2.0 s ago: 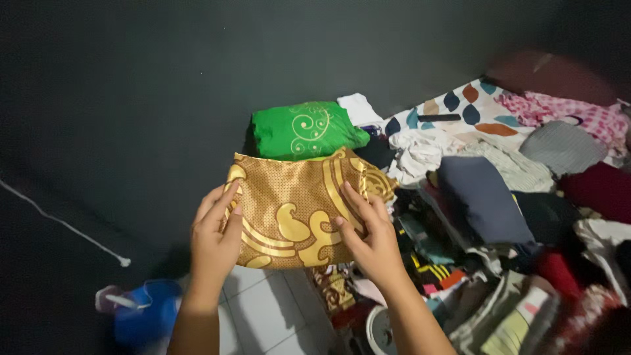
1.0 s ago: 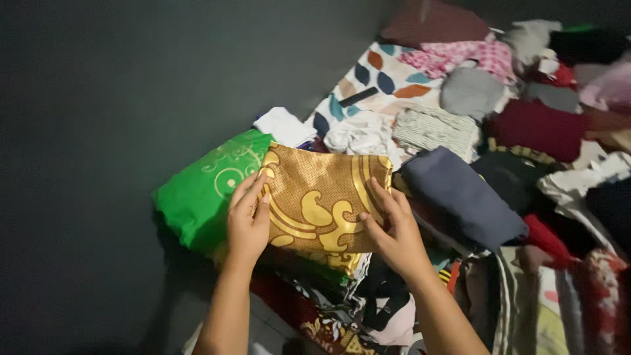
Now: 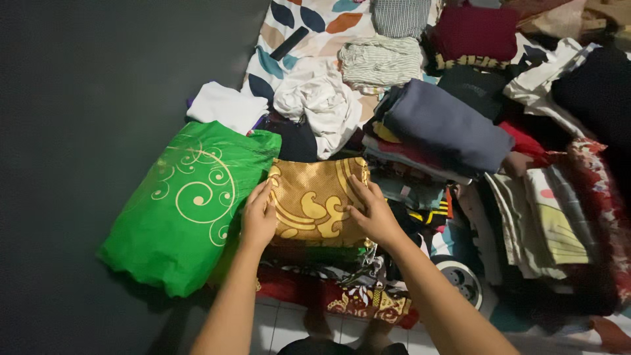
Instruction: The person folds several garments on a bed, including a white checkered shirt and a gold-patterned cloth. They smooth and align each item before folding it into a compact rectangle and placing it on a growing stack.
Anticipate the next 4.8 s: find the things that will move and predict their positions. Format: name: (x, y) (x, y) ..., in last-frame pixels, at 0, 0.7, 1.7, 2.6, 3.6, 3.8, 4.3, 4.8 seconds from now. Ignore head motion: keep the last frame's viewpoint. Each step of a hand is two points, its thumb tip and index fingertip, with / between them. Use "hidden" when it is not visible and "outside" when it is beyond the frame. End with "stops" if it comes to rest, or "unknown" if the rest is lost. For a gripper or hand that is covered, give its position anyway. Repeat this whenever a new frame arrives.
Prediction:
gold-patterned folded cloth: (315, 201) (314, 192) (302, 219) (302, 219) hidden hidden hidden hidden
left hand: (272, 201)/(270, 181) (273, 209)/(271, 181) (324, 228)/(329, 192) outside outside outside outside outside
right hand: (349, 210)/(352, 176) (351, 210)/(356, 175) (390, 248)/(406, 211) outside outside outside outside outside

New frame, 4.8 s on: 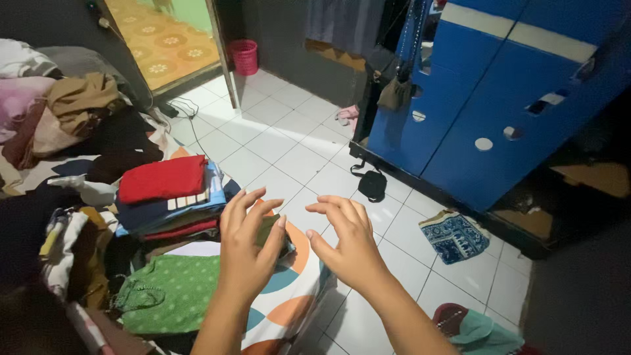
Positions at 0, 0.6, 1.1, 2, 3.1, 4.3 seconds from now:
left hand: (282, 222)/(279, 205) (290, 108)/(288, 105) (268, 78)/(263, 71) (278, 45)/(268, 37) outside outside
right hand: (310, 237)/(310, 211) (303, 122)/(300, 106) (281, 86)/(279, 73) (290, 50)/(283, 42) (226, 1)/outside outside

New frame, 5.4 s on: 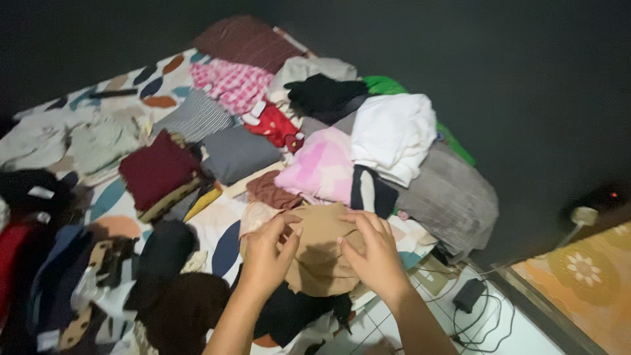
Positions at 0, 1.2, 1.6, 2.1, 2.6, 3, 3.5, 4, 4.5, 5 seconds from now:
pink and white fleece garment: (320, 166) (317, 185) (317, 178) (258, 100) (244, 118) (287, 222) (296, 221) (298, 229) (289, 214) (284, 218)
left hand: (297, 234)/(295, 221) (295, 181)/(298, 192) (292, 169)/(291, 173) (206, 103)/(187, 106) (213, 152)/(200, 146) (296, 246)/(268, 235) (330, 241)/(307, 217) (291, 229)/(294, 229) (250, 224)/(248, 223) (278, 249)/(244, 247)
right hand: (341, 240)/(343, 217) (322, 144)/(332, 128) (328, 136)/(328, 140) (303, 60)/(293, 37) (316, 122)/(300, 100) (345, 205)/(330, 195) (344, 193)/(321, 183) (337, 192)/(324, 193) (323, 170)/(316, 175) (335, 195)/(323, 168)

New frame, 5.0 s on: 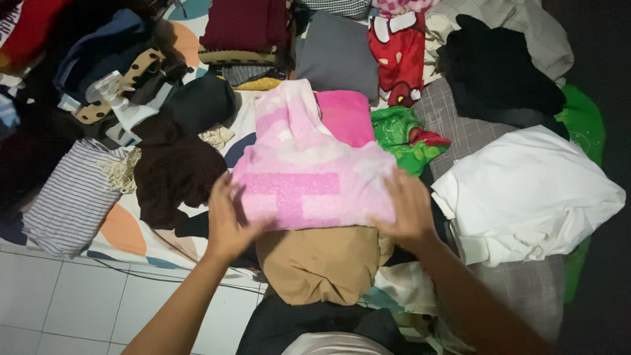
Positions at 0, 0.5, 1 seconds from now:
pink and white fleece garment: (311, 176) (313, 167) (325, 218)
left hand: (264, 218)/(236, 185) (256, 214)/(243, 180) (240, 250)/(238, 220)
right hand: (374, 212)/(390, 174) (396, 196)/(391, 165) (431, 215)/(430, 185)

